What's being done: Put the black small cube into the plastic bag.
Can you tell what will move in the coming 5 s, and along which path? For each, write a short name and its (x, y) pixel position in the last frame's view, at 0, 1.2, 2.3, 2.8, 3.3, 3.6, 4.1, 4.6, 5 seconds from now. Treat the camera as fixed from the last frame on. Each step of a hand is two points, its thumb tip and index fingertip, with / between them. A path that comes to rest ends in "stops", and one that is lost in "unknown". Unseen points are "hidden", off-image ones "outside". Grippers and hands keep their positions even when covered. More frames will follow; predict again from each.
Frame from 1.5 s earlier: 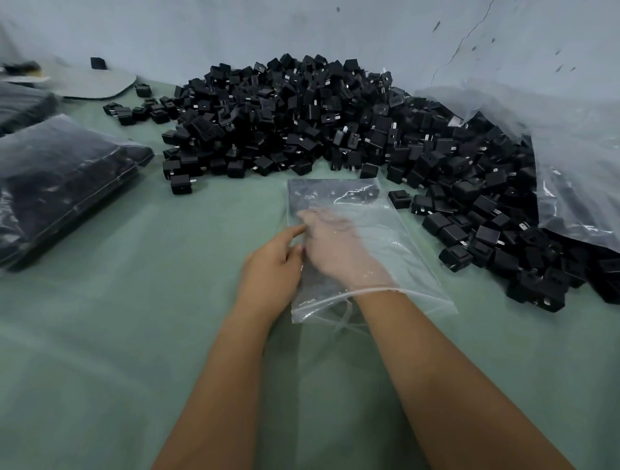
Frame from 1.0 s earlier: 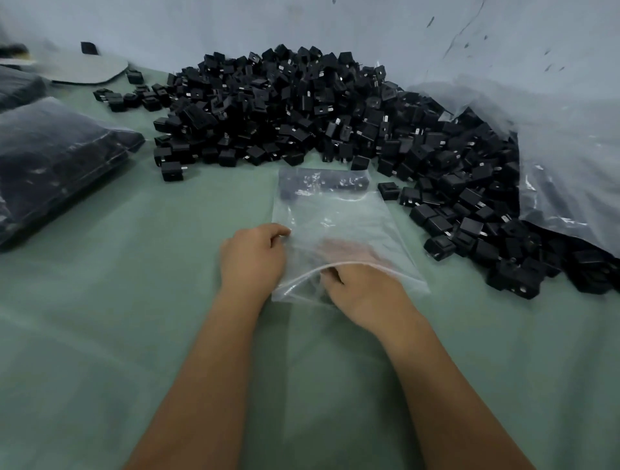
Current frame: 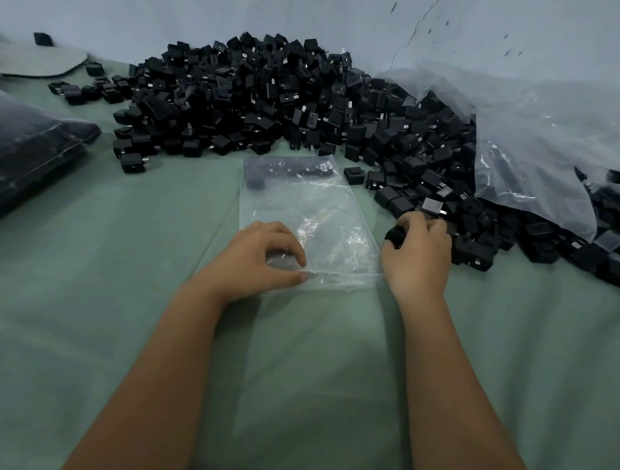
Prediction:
black cube charger plug: (396, 235) (313, 258) (289, 204) (273, 185) (271, 180) stops
black cube charger plug: (420, 221) (420, 221) (420, 221) (420, 221) (420, 221) (420, 221) (419, 221) (358, 221) (302, 248)
left hand: (310, 278)/(307, 263) (294, 231)/(296, 236) (306, 238)/(304, 237) (305, 242)/(301, 243) (291, 226)/(282, 235) (285, 239)/(281, 249) (286, 242)/(284, 249) (288, 246)/(287, 254) (281, 227)/(280, 238)
right hand: (393, 241)/(402, 221) (302, 261)/(304, 242) (287, 237)/(288, 246) (275, 201)/(278, 199) (281, 242)/(277, 240) (301, 238)/(303, 248) (410, 234)/(418, 211) (353, 232)/(355, 204) (303, 262)/(300, 232)

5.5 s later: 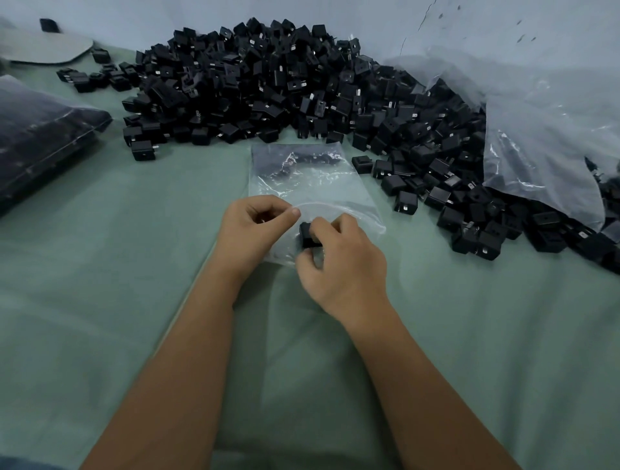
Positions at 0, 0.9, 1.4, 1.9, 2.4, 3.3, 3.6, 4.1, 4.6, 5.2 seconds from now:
black cube charger plug: (310, 235) (304, 182) (305, 177) (296, 167) stops
black cube charger plug: (406, 203) (406, 203) (406, 203) (406, 203) (406, 203) (392, 204) (389, 207) (384, 200) (323, 238) (321, 230)
left hand: (296, 211)/(297, 222) (312, 227)/(308, 237) (315, 227)/(308, 239) (313, 225)/(307, 238) (302, 219)/(297, 234) (301, 225)/(295, 239) (302, 225)/(296, 240) (302, 228)/(296, 241) (307, 215)/(301, 230) (307, 214)/(303, 228)
right hand: (304, 247)/(313, 238) (301, 240)/(310, 248) (295, 189)/(303, 177) (287, 189)/(295, 160) (300, 233)/(295, 244) (407, 218)/(395, 202) (383, 216)/(390, 196) (376, 204)/(389, 188) (316, 238)/(318, 223) (325, 241)/(333, 242)

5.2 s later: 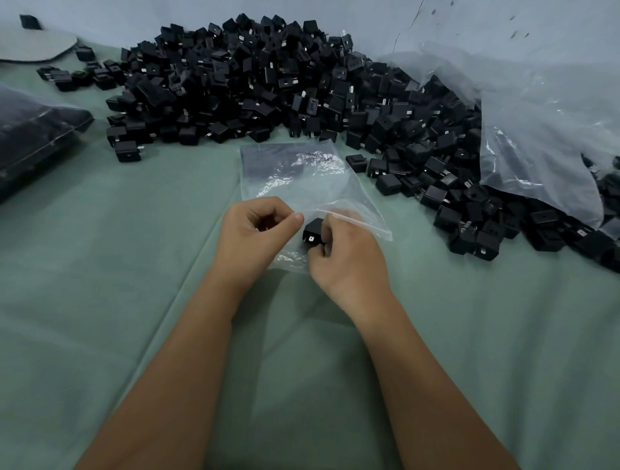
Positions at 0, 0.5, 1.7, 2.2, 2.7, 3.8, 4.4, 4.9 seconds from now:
black cube charger plug: (314, 233) (318, 225) hidden (309, 167) stops
black cube charger plug: (447, 219) (447, 219) (447, 219) (447, 219) (434, 201) (316, 234) (333, 220) (328, 185)
left hand: (299, 216)/(295, 231) (298, 214)/(294, 230) (313, 226)/(306, 237) (301, 224)/(296, 240) (301, 225)/(294, 241) (299, 217)/(296, 234) (306, 221)/(303, 235) (317, 226)/(310, 240)
right hand: (318, 244)/(327, 245) (304, 239)/(293, 226) unknown

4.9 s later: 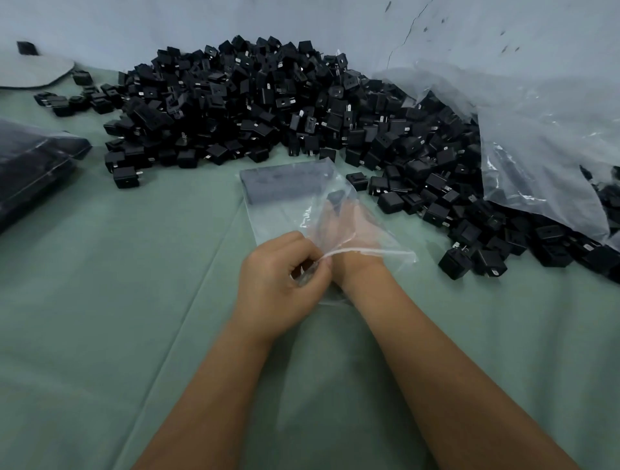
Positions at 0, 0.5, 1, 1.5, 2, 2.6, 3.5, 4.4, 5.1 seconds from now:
clear zip plastic bag: (312, 227) (309, 221) (312, 230) (319, 236) (315, 235) (321, 242) (312, 235) (310, 241) (315, 237)
black cube charger plug: (330, 205) (324, 177) (330, 183) (330, 183) (330, 183) (330, 183) (330, 183) hidden hidden
black cube charger plug: (455, 263) (455, 263) (455, 263) (450, 260) (347, 254) (333, 286) (262, 210) (257, 206) (257, 206)
left hand: (322, 253)/(315, 268) (314, 252)/(307, 266) (304, 240)/(299, 260) (303, 247)/(298, 267) (304, 246)/(299, 267) (294, 224)/(310, 247) (249, 237)/(241, 219) (278, 245)/(290, 235) (311, 279)/(315, 270)

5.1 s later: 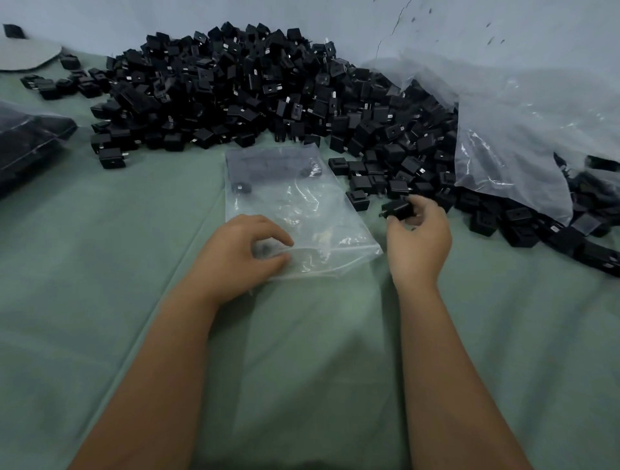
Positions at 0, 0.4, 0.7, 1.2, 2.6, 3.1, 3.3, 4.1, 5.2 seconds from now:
clear zip plastic bag: (293, 213) (287, 207) (285, 204) (289, 206) (280, 204) (284, 211) (285, 212) (284, 211) (288, 201)
black cube charger plug: (397, 209) (281, 240) (287, 239) (297, 247) (259, 185) stops
black cube charger plug: hidden hidden hidden hidden hidden hidden (383, 200) (393, 194) (286, 228)
left hand: (289, 255)/(293, 245) (273, 232)/(275, 237) (270, 218)/(276, 222) (284, 230)/(285, 230) (270, 221)/(269, 224) (268, 233)/(267, 237) (268, 234)/(267, 238) (269, 232)/(268, 238) (269, 218)/(272, 219)
right hand: (396, 216)/(410, 193) (285, 251)/(286, 235) (300, 246)/(290, 232) (286, 243)/(284, 239) (265, 240)/(270, 248) (366, 164)/(349, 148) (370, 206)/(373, 170) (388, 191)/(399, 173) (277, 252)/(280, 239)

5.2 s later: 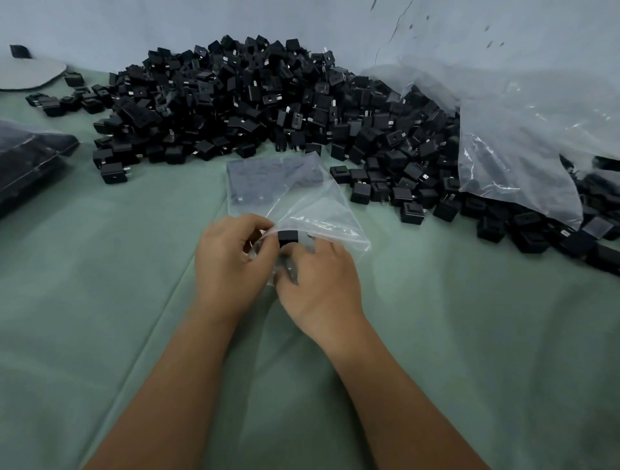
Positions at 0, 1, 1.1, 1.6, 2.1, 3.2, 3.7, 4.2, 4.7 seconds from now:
black cube charger plug: (288, 239) (292, 232) (289, 234) (289, 203) (276, 195) stops
black cube charger plug: (412, 212) (412, 212) (412, 212) (412, 212) (412, 212) (400, 215) (388, 224) (317, 215) (281, 262)
left hand: (270, 231)/(273, 232) (272, 232)/(275, 232) (272, 230)/(275, 231) (273, 233)/(276, 233) (270, 233)/(276, 232) (275, 246)/(274, 254) (276, 246)/(273, 255) (276, 246)/(277, 254) (270, 233)/(270, 248)
right hand: (279, 264)/(282, 251) (274, 250)/(266, 246) (274, 254)/(267, 257) (276, 244)/(283, 253) (265, 249)/(273, 260) (387, 230)/(412, 197) (385, 226)/(395, 209) (320, 219)/(327, 202) (287, 253)/(291, 247)

